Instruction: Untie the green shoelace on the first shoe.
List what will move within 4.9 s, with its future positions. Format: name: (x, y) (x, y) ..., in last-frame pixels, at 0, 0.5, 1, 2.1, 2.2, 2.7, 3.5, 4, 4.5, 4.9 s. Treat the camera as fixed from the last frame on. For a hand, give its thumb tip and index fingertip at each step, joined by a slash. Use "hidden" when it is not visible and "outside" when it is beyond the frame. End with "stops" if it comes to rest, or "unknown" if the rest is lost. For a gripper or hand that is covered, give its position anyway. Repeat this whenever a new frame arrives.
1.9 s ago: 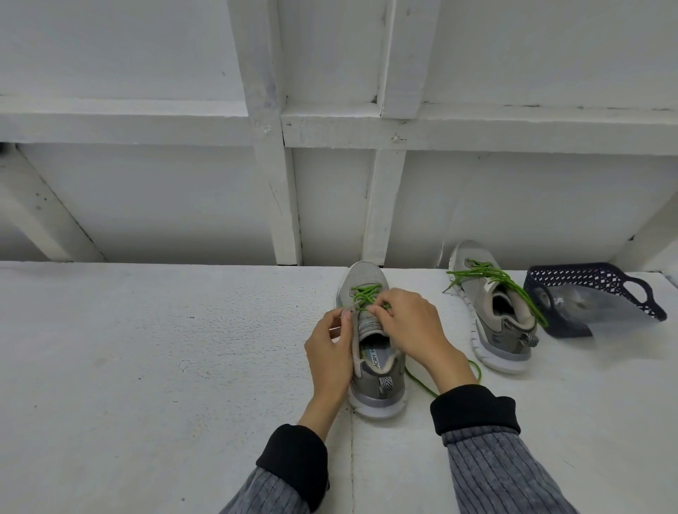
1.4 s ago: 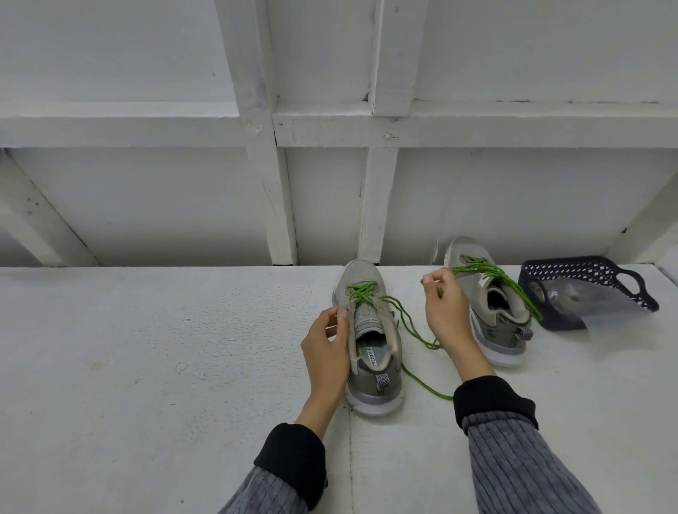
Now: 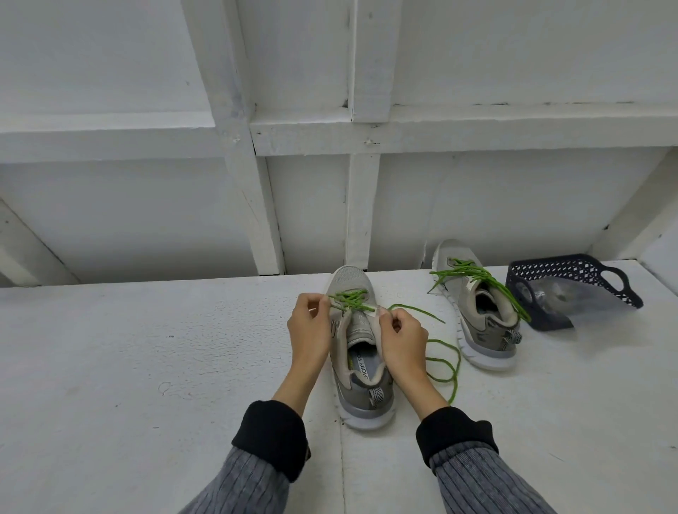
left hand: (325, 295)/(329, 297) (364, 300)/(362, 303) (317, 275)/(323, 285) (363, 303)/(361, 301) (364, 307)/(363, 306) (305, 273)/(314, 280) (342, 307)/(342, 309) (330, 313)/(335, 316) stops
right hand: (384, 307)/(389, 331) (385, 309)/(385, 330) (384, 307)/(386, 331) (384, 306)/(383, 329) (383, 307)/(383, 328) (384, 307)/(384, 330) (370, 302)/(375, 315) (374, 301)/(377, 297) (345, 304)/(345, 310) (387, 282)/(382, 272)

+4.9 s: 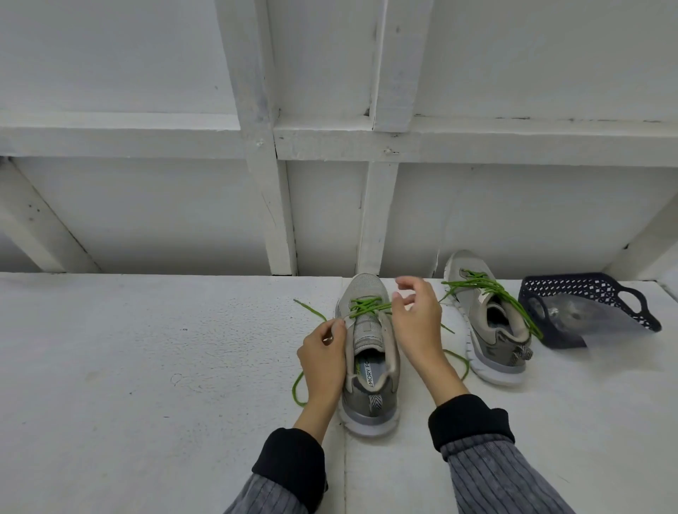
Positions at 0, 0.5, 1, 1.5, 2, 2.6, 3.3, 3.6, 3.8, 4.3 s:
left hand: (338, 320)/(349, 322) (337, 321)/(349, 326) (337, 321)/(349, 322) (339, 321)/(352, 325) (340, 321)/(352, 326) (340, 320)/(351, 320) (341, 320)/(351, 319) (348, 314)/(351, 312) (367, 313)/(371, 298) (329, 309)/(331, 308)
right hand: (398, 290)/(394, 280) (360, 312)/(360, 320) (397, 293)/(391, 298) (353, 314)/(358, 316) (387, 276)/(382, 284) (390, 304)/(392, 314) (396, 307)/(400, 313) (386, 311)/(388, 328) (392, 312)/(392, 333) (394, 314)/(392, 333)

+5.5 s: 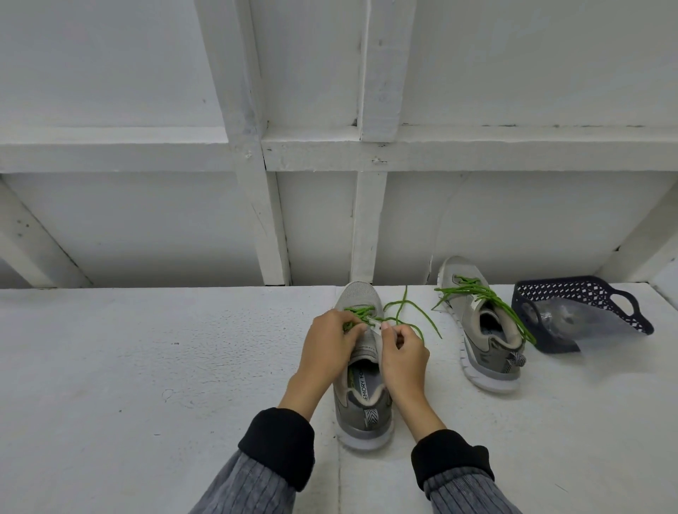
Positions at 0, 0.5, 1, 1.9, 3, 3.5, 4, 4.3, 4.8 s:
green shoelace: (366, 316) (360, 319) (367, 316) (360, 315) (357, 324) (350, 324) (350, 325) (350, 325) (364, 324)
left hand: (364, 320)/(364, 321) (340, 295)/(339, 309) (343, 301)/(353, 311) (361, 321)/(352, 321) (336, 332)/(338, 333) stops
right hand: (387, 322)/(384, 340) (386, 322)/(383, 340) (386, 322)/(383, 339) (377, 321)/(380, 329) (370, 310)/(365, 310) (359, 316)/(353, 316) (358, 310)/(349, 304) (357, 321)/(353, 327) (370, 289)/(369, 295)

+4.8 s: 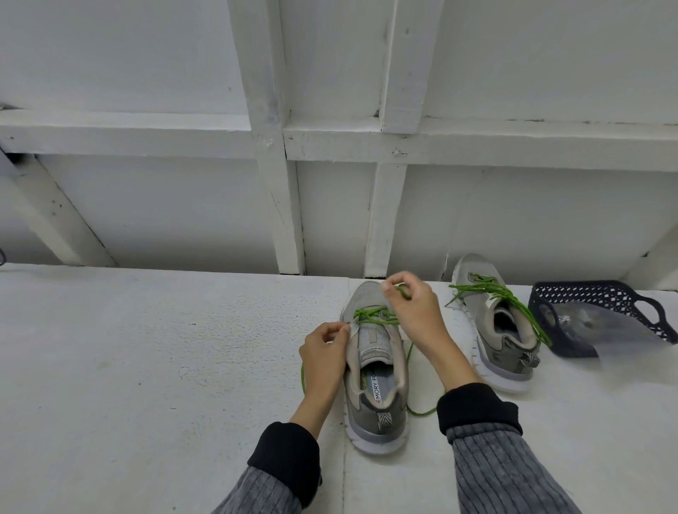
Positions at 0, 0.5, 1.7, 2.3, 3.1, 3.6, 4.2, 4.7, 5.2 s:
green shoelace: (376, 315) (374, 312) (384, 316) (384, 313) (390, 313) (398, 314) (394, 312) stops
left hand: (345, 322)/(350, 326) (345, 324)/(349, 326) (353, 329)/(355, 322) (360, 320)/(368, 302) (373, 297)/(377, 296) (385, 307)/(384, 313) (382, 317)/(377, 318) (355, 288)/(359, 295) (384, 317)/(383, 322)
right hand: (384, 281)/(382, 286) (384, 282)/(381, 291) (423, 320)/(410, 317) (401, 318)/(395, 332) (408, 323)/(399, 332) stops

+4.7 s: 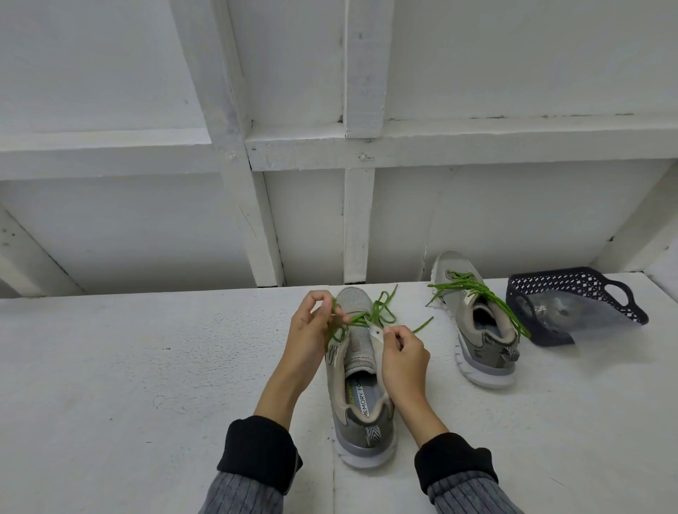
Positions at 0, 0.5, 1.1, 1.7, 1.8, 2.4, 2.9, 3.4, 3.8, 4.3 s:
green shoelace: (370, 315) (375, 315) (355, 318) (357, 318) (357, 318) (351, 320) (339, 324) (342, 324) (344, 320) (348, 320)
left hand: (331, 297)/(336, 305) (364, 324)/(364, 329) (291, 321)/(295, 331) (359, 325)/(345, 322) (349, 327)/(340, 322) (332, 335)/(334, 337) stops
right hand: (388, 327)/(380, 337) (388, 328)/(380, 340) (388, 327)/(381, 342) (378, 325)/(376, 332) (375, 325)/(375, 331) (368, 315)/(367, 313) (346, 317)/(347, 319) (346, 310)/(341, 304) (350, 302)/(347, 308) (345, 320)/(350, 312)

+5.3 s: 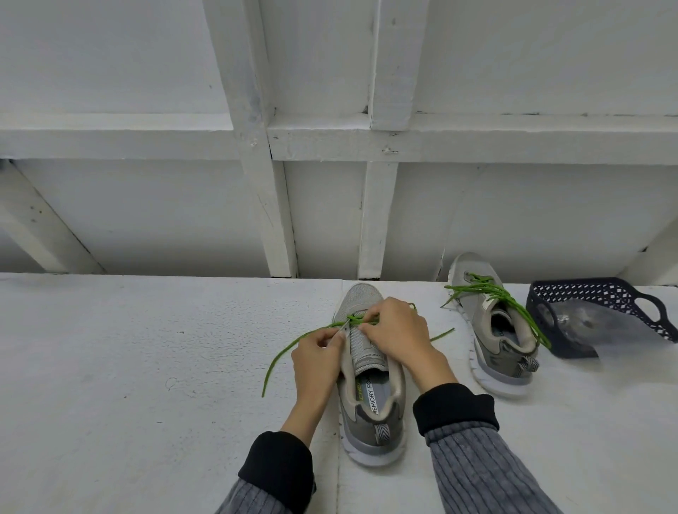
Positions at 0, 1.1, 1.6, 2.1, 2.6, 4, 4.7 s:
green shoelace: (356, 320) (394, 310) (390, 314) (404, 313) (384, 313) (392, 312) (392, 314)
left hand: (342, 330)/(346, 329) (341, 328)/(344, 330) (342, 329)/(346, 332) (372, 318)/(373, 305) (320, 300)/(324, 300) (363, 293)/(363, 304) (380, 319)/(376, 320)
right hand: (358, 321)/(362, 320) (413, 291)/(410, 297) (402, 308)/(410, 301) (402, 323)/(394, 327) stops

